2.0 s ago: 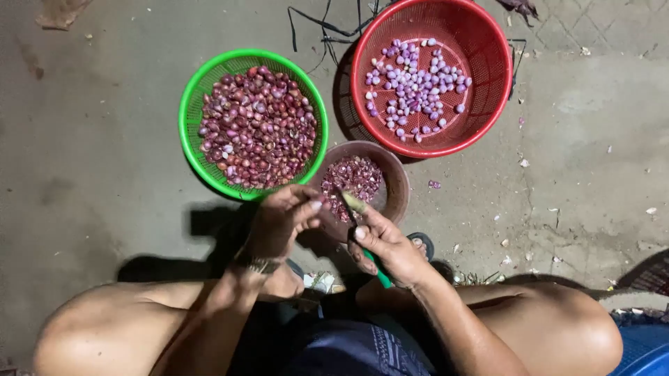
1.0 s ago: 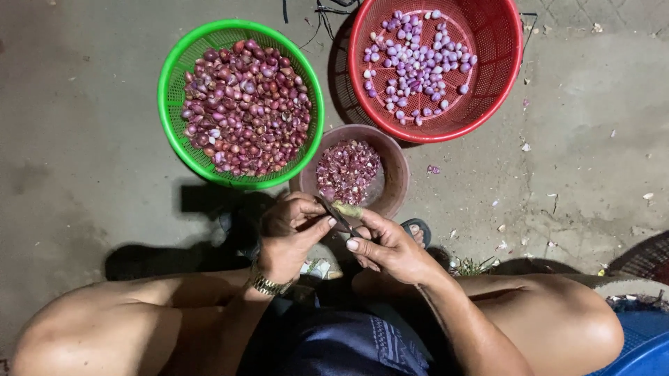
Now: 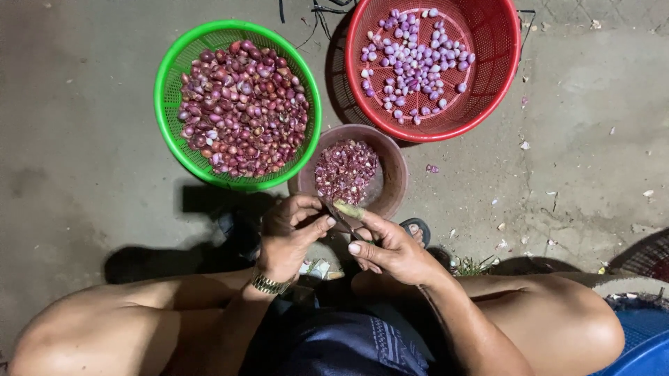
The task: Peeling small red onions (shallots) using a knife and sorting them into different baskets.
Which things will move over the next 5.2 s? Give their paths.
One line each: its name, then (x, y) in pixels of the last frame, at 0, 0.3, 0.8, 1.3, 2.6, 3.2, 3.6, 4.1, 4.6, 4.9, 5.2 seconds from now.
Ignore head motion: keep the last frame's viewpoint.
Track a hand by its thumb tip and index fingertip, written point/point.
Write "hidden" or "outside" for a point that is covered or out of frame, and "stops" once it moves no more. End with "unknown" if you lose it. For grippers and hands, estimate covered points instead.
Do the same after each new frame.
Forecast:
green-handled knife: (353, 234) (361, 240) (358, 238) (362, 241) (365, 232) (367, 228) (370, 226) (363, 238) (375, 221) (383, 217) (381, 213)
small red shallot: (326, 214) (338, 217) (327, 207) (331, 208) (328, 205) (324, 202) (324, 200) (333, 207) (332, 199) (380, 122) hidden
left hand: (333, 219)/(321, 209) (343, 222)/(332, 214) (323, 212)/(322, 200) (330, 216)/(325, 206) (323, 209)/(325, 197) (318, 206)/(322, 192) (319, 205)/(320, 193) (331, 213)/(328, 203) (329, 203)/(326, 196) (331, 116)/(326, 105) (279, 109)/(277, 103)
right hand: (353, 247)/(340, 206) (355, 241)/(342, 209) (357, 243)/(344, 201) (356, 234)/(342, 201) (361, 230)/(351, 202) (364, 228)/(357, 199) (367, 224)/(360, 195) (358, 236)/(347, 202) (370, 210)/(365, 180) (378, 198)/(368, 197) (359, 224)/(365, 224)

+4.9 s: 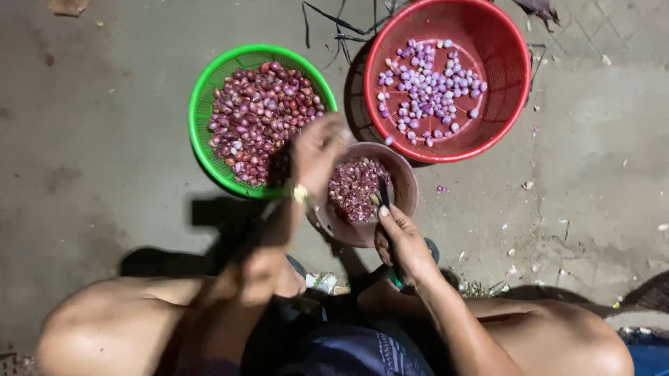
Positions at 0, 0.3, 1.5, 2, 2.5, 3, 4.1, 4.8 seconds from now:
green-handled knife: (389, 230) (387, 225) (363, 247) (359, 244) (373, 247) (360, 247) (365, 250) (371, 250)
left hand: (343, 132)/(339, 122) (294, 124)/(292, 119) (331, 219)/(329, 210) (341, 231)/(330, 216) (331, 218)/(333, 205) (346, 232)/(334, 223) (344, 231)/(339, 221) (343, 227)/(341, 217)
right hand: (385, 212)/(375, 210) (366, 236)/(371, 236) (363, 251)/(352, 212) (360, 254)/(350, 217) (370, 246)/(360, 214) (362, 256)/(352, 220) (362, 253)/(352, 220) (367, 252)/(357, 218)

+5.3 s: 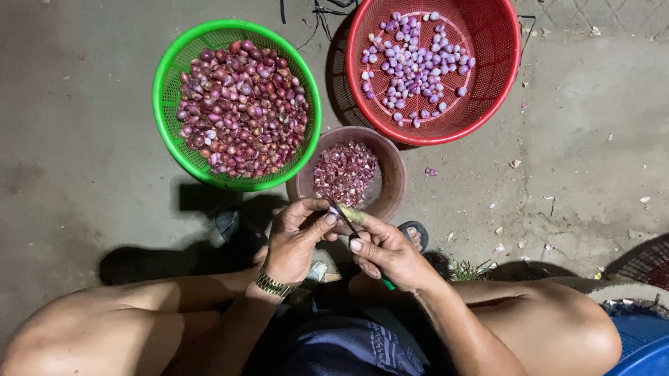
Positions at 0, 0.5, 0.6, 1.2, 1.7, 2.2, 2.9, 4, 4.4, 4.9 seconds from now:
green-handled knife: (359, 241) (364, 234) (365, 232) (366, 232) (369, 231) (359, 238) (364, 239) (371, 221) (371, 223) (371, 217)
small red shallot: hidden hidden hidden hidden hidden hidden hidden hidden (303, 143) (343, 219)
left hand: (333, 218)/(330, 207) (328, 212)/(332, 197) (328, 213)/(333, 199) (325, 210)/(331, 201) (317, 207)/(322, 196) (325, 213)/(322, 198) (329, 214)/(331, 205) (302, 126)/(294, 118) (304, 143)/(300, 131) (335, 226)/(332, 217)
right hand: (352, 241)/(338, 205) (360, 233)/(352, 205) (361, 234)/(353, 203) (363, 231)/(352, 202) (366, 228)/(357, 201) (356, 243)/(347, 200) (359, 237)/(349, 208) (366, 215)/(367, 183) (363, 218)/(365, 184) (358, 220)/(368, 177)

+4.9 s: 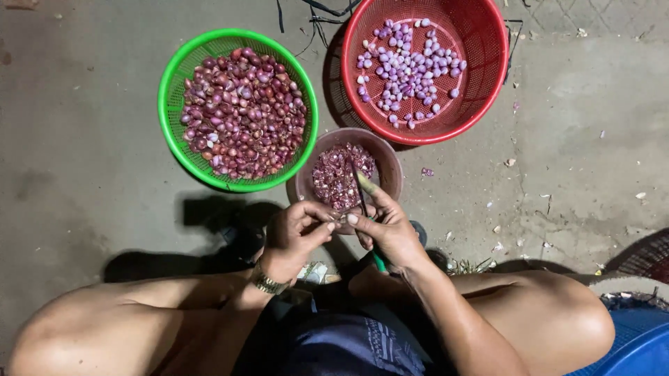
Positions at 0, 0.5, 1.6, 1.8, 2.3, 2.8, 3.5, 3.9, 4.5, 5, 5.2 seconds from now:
green-handled knife: (365, 216) (357, 230) (349, 234) (349, 235) (355, 238) (351, 239) (351, 237) (355, 234) (364, 227) stops
small red shallot: (338, 219) (323, 209) (320, 215) (327, 216) (332, 210) (327, 210) (328, 209) (332, 209) (332, 207) (413, 106) hidden
left hand: (330, 227)/(327, 218) (322, 212)/(322, 207) (326, 220)/(315, 211) (333, 224)/(324, 216) (330, 216)/(328, 210) (324, 215)/(320, 210) (324, 214)/(319, 210) (326, 213)/(324, 206) (331, 210)/(330, 199) (404, 103)/(399, 110) (358, 163)/(364, 149)
right hand: (352, 220)/(361, 179) (356, 225)/(344, 194) (349, 243)/(335, 207) (350, 238)/(335, 210) (350, 230)/(340, 208) (347, 234)/(335, 204) (348, 231)/(335, 197) (356, 227)/(344, 202) (362, 216)/(353, 188) (370, 206)/(362, 197) (369, 211)/(366, 188)

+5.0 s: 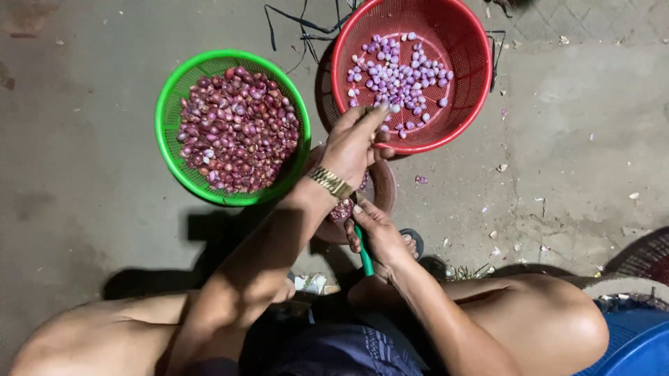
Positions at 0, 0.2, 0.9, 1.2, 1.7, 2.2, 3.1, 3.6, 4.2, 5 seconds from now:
green-handled knife: (360, 231) (357, 229) (334, 240) (329, 236) (332, 238) (337, 243) (336, 240) stops
left hand: (384, 105)/(381, 112) (343, 165)/(349, 151) (306, 214)/(303, 209) (301, 213)/(300, 209) (307, 220)/(302, 212) (321, 227)/(313, 218) (314, 221)/(305, 214) (306, 217)/(307, 207) stops
right hand: (358, 207)/(351, 198) (357, 212)/(354, 189) (332, 240)/(319, 208) (331, 244)/(317, 209) (333, 246)/(318, 210) (332, 240)/(320, 210) (332, 242)/(322, 209) (337, 239)/(327, 207) stops

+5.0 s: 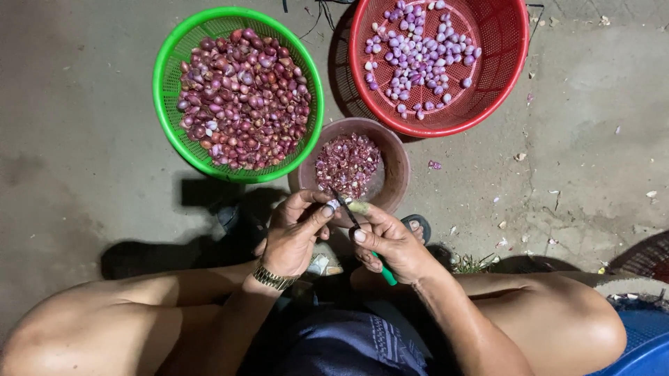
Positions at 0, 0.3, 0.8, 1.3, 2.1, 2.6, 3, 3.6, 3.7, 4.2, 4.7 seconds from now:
green-handled knife: (362, 234) (364, 227) (381, 214) (387, 211) (371, 227) (378, 239) (367, 271) (365, 257) (357, 251) (357, 243) (364, 249)
small red shallot: (333, 205) (332, 202) (337, 174) hidden hidden hidden hidden hidden hidden hidden hidden
small red shallot: hidden hidden hidden hidden (327, 130) (332, 185) (332, 235) (325, 220) (323, 222) (329, 224) (327, 216)
left hand: (330, 209)/(329, 200) (328, 206)/(330, 197) (331, 174)/(329, 167) (297, 104)/(293, 98) (329, 132)/(328, 126) (329, 194)/(329, 176) (326, 242)/(326, 230) (324, 225)/(319, 210) (322, 224)/(318, 213) (330, 225)/(322, 220) (325, 218)/(324, 207)
right hand: (358, 233)/(348, 204) (361, 226)/(353, 198) (379, 199)/(378, 176) (362, 211)/(364, 211) (363, 208)/(366, 178) (378, 236)/(368, 197) (367, 272)/(347, 233) (364, 258)/(350, 214) (360, 265)/(347, 216) (359, 257)/(343, 218) (364, 253)/(350, 214)

